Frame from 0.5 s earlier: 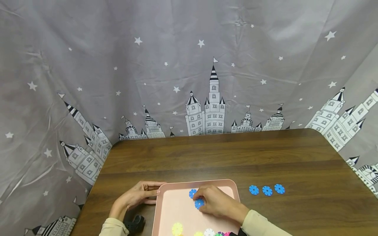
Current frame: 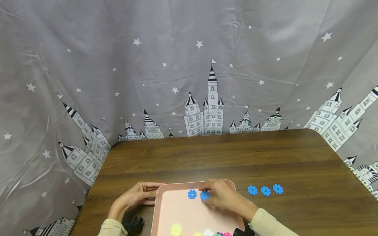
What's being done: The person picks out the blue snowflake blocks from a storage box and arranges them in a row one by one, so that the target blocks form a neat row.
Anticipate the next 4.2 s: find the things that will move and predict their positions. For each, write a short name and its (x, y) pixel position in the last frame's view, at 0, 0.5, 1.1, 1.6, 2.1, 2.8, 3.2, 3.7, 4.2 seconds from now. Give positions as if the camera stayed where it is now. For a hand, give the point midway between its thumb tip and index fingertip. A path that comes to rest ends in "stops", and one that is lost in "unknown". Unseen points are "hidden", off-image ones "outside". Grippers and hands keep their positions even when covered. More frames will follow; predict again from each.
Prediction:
blue snowflake block: (205, 196) (219, 189) (238, 180) (259, 182) (276, 185) (291, 188) (291, 188) (292, 188) (289, 185)
right hand: (194, 195) (208, 188) (228, 179) (248, 179) (265, 182) (280, 186) (280, 186) (281, 185) (277, 180)

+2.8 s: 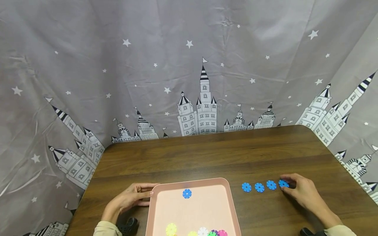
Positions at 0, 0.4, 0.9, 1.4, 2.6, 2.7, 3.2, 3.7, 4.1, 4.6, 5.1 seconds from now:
right hand: (273, 182) (273, 182) (274, 182) (270, 177) (212, 171) (209, 172) (199, 179) (193, 184) (186, 191) (180, 197) (177, 195)

